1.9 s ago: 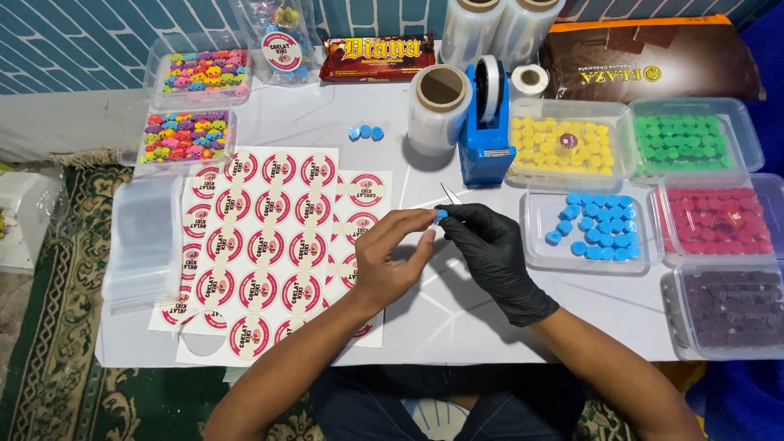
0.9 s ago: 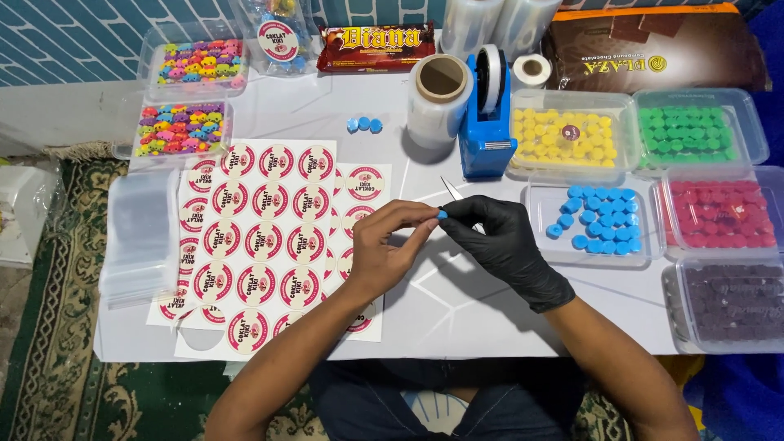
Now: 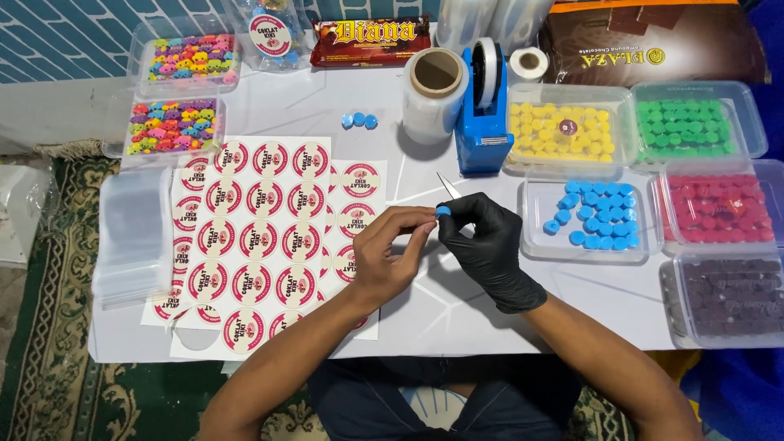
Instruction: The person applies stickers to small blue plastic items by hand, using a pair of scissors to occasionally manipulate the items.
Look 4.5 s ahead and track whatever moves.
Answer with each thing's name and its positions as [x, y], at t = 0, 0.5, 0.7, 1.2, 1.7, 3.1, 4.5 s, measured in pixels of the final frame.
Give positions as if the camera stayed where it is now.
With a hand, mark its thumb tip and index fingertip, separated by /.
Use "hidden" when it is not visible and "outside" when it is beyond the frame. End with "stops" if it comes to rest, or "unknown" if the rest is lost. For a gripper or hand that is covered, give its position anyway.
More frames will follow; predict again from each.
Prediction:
small round blue candy: [442, 211] [436, 212] [442, 208] [432, 207] [436, 216] [440, 228] [440, 243]
left hand: [430, 221]/[432, 218] [426, 216]/[427, 213] [434, 220]/[435, 216] [424, 217]/[428, 209] [427, 221]/[432, 215] [431, 227]/[431, 223] [440, 248]/[436, 237]
right hand: [438, 213]/[445, 209] [435, 216]/[442, 213] [439, 213]/[447, 208] [431, 220]/[436, 208] [433, 224]/[440, 199] [439, 230]/[445, 219] [439, 248]/[443, 226]

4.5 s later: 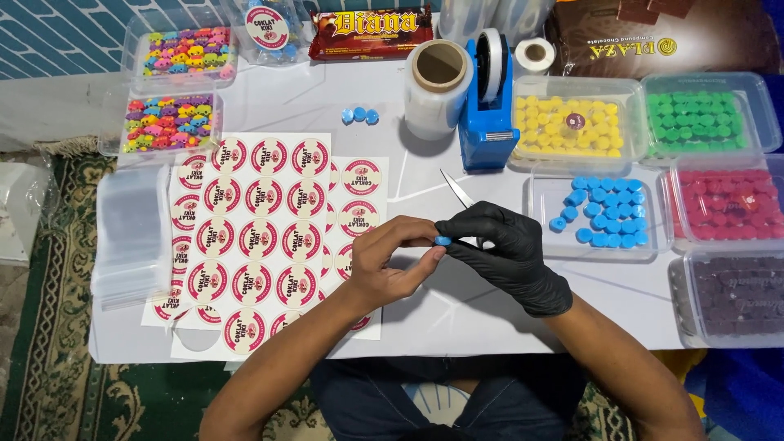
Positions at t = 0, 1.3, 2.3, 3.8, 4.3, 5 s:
small round blue candy: [442, 241] [448, 256] [443, 218] [438, 222] [412, 194] [405, 182]
left hand: [443, 247]/[438, 235] [447, 265]/[448, 262] [436, 222]/[440, 217] [434, 226]/[440, 220] [407, 200]/[408, 198] [400, 190]/[402, 188]
right hand: [442, 246]/[446, 224] [449, 262]/[458, 238] [441, 225]/[447, 214] [440, 226]/[443, 205] [496, 169]/[495, 156] [503, 113]/[512, 110]

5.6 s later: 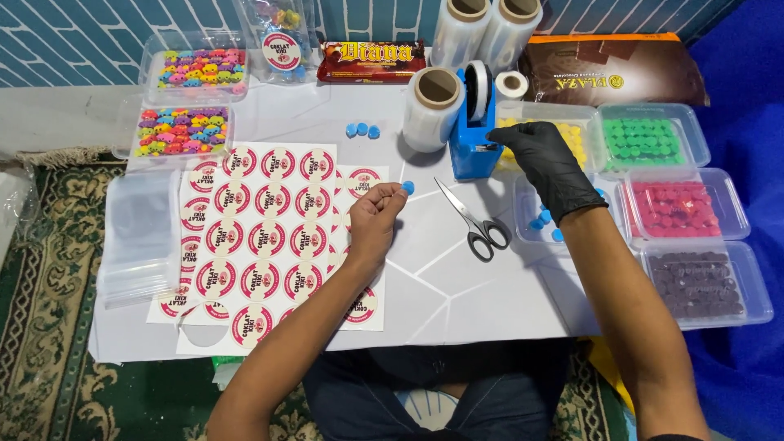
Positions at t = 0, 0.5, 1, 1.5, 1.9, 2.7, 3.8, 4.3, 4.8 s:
small round blue candy: [408, 187] [408, 187] [405, 185] [406, 186] [407, 187] [403, 186] [433, 232] stops
left hand: [403, 194]/[403, 192] [404, 193]/[404, 191] [402, 193]/[402, 190] [403, 193]/[402, 191] [403, 193]/[404, 192] [400, 194]/[401, 193] [430, 234]/[430, 225] stops
right hand: [487, 129]/[491, 141] [492, 142]/[492, 147] [497, 137]/[498, 139] [491, 142]/[487, 148] [484, 141]/[480, 145] [453, 162]/[450, 165] [447, 213]/[435, 213] [443, 213]/[433, 214] [441, 218]/[434, 209]

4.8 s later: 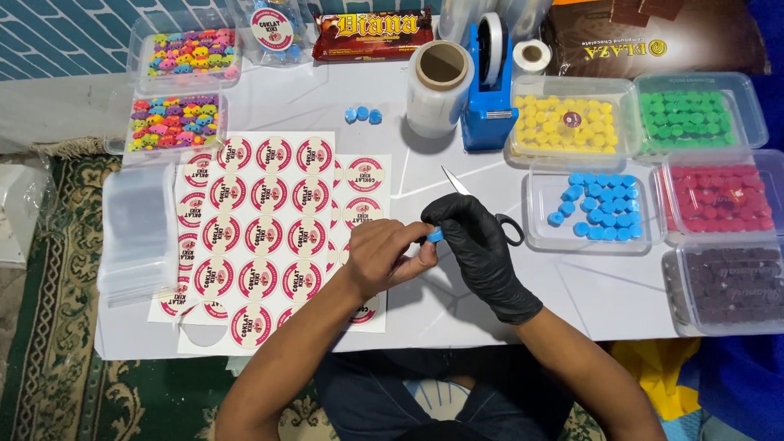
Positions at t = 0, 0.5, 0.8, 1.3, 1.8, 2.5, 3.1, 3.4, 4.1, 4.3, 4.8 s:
small round blue candy: [435, 235] [432, 233] [432, 232] [426, 230] [430, 228] [435, 238] [441, 234] [448, 231] [453, 255] [454, 263] [456, 267]
left hand: [431, 237]/[433, 227] [427, 236]/[427, 223] [426, 236]/[427, 221] [421, 236]/[424, 222] [419, 232]/[424, 220] [425, 242]/[430, 227] [427, 234]/[439, 225] [427, 230]/[444, 225] [441, 239]/[433, 253] [442, 249]/[450, 253] [441, 250]/[451, 258]
right hand: [443, 215]/[435, 205] [466, 209]/[461, 188] [445, 227]/[458, 212] [431, 243]/[436, 231] [438, 238]/[451, 226] [450, 232]/[437, 226] [446, 228]/[441, 220] [446, 226]/[444, 216] [463, 252]/[446, 204] [459, 246]/[438, 234] [458, 245]/[455, 235]

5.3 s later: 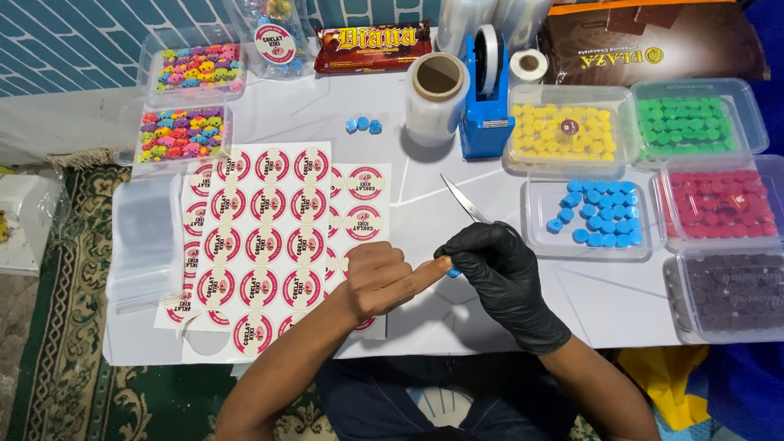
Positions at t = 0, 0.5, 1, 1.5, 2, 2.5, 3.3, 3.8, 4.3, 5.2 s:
small round blue candy: [453, 271] [444, 235] [432, 212] [424, 210] [428, 218] [432, 224] [433, 238] [436, 242] [441, 238] [376, 140]
small round blue candy: [375, 126] [375, 126] [375, 126] [375, 126] [375, 126] [375, 126] [375, 126] [375, 126] [375, 126] [435, 232]
left hand: [428, 264]/[452, 262] [434, 238]/[437, 224] [438, 225]/[428, 207] [431, 223]/[418, 207] [433, 227]/[423, 213] [437, 233]/[430, 221] [431, 239]/[429, 233] [435, 245]/[435, 247] [437, 242]/[441, 248] [442, 242]/[436, 229]
right hand: [457, 253]/[455, 243] [450, 226]/[454, 219] [439, 213]/[438, 207] [431, 207]/[432, 202] [431, 208]/[431, 203] [435, 213]/[434, 215] [437, 229]/[441, 222] [462, 224]/[433, 217] [440, 231]/[439, 237] [441, 225]/[445, 230]

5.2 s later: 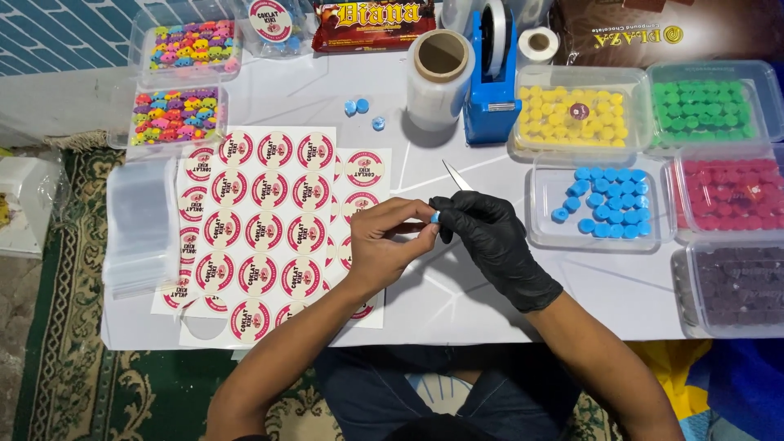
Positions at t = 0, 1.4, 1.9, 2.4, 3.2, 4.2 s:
small round blue candy: [435, 218] [433, 187] [434, 192] [430, 199] [437, 196] [438, 204]
left hand: [440, 227]/[434, 214] [423, 195]/[422, 186] [429, 198]/[425, 189] [423, 197]/[411, 179] [422, 197]/[419, 186] [429, 209]/[431, 198]
right hand: [441, 210]/[444, 215] [433, 193]/[433, 173] [435, 200]/[437, 186] [424, 209]/[429, 196] [440, 203]/[443, 187] [438, 208]/[437, 193]

